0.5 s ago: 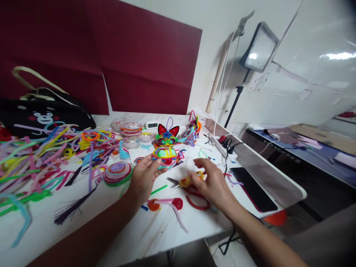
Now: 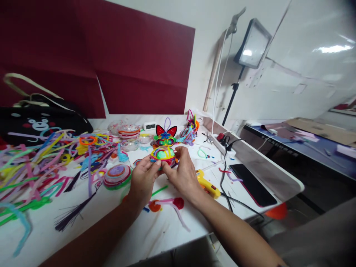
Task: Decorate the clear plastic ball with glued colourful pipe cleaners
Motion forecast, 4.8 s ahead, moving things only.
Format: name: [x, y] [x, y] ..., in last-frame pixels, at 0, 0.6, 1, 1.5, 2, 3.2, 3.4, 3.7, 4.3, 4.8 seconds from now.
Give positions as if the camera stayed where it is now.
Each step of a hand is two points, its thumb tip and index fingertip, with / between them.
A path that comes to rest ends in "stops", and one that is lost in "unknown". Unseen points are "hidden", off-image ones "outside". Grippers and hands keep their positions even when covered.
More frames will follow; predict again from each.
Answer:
ball decorated with colourful pipe cleaners and green eyes: [163, 156] [165, 156] [165, 156] [165, 157] [168, 159] [171, 159] stops
left hand: [164, 160]/[159, 154] [165, 162]/[159, 155] [165, 161]/[159, 153] [163, 159]/[158, 154] [165, 161]/[162, 153] [169, 166]/[166, 156] stops
right hand: [165, 162]/[174, 150] [167, 162]/[176, 149] [167, 163]/[175, 149] [177, 157]/[177, 150] [178, 163]/[174, 156] [179, 166]/[178, 152] [178, 166]/[180, 151] [179, 166]/[180, 151] [180, 167]/[180, 151] [181, 167]/[181, 152]

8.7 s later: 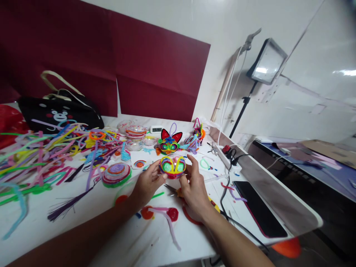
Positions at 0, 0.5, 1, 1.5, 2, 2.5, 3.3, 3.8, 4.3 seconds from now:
left hand: [168, 174]/[164, 160] [167, 174]/[163, 160] [167, 174]/[163, 160] [168, 174]/[165, 161] [168, 174]/[165, 161] [168, 174]/[163, 161] [160, 164]/[163, 160] [160, 162]/[161, 163] [160, 163]/[158, 165]

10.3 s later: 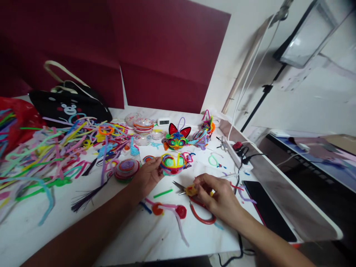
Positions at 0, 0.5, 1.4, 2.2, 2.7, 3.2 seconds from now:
ball decorated with colourful pipe cleaners and green eyes: [173, 163] [171, 162] [171, 161] [169, 161] [168, 160] [178, 168]
left hand: [163, 159]/[159, 160] [162, 158]/[157, 160] [161, 155]/[158, 160] [158, 155]/[158, 155] [158, 156]/[158, 155] [166, 159]/[168, 159]
right hand: [198, 186]/[194, 189] [208, 182]/[204, 183] [206, 182]/[203, 184] [231, 156]/[228, 155] [212, 156]/[214, 156] [199, 177]/[195, 161]

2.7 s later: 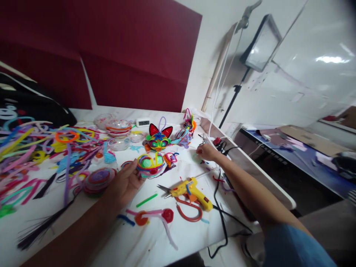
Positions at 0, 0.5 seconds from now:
ball decorated with colourful pipe cleaners and green eyes: [151, 165] [162, 171]
left hand: [140, 161]/[139, 161] [147, 164]/[150, 164]
right hand: [196, 155]/[198, 154] [184, 177]/[179, 162]

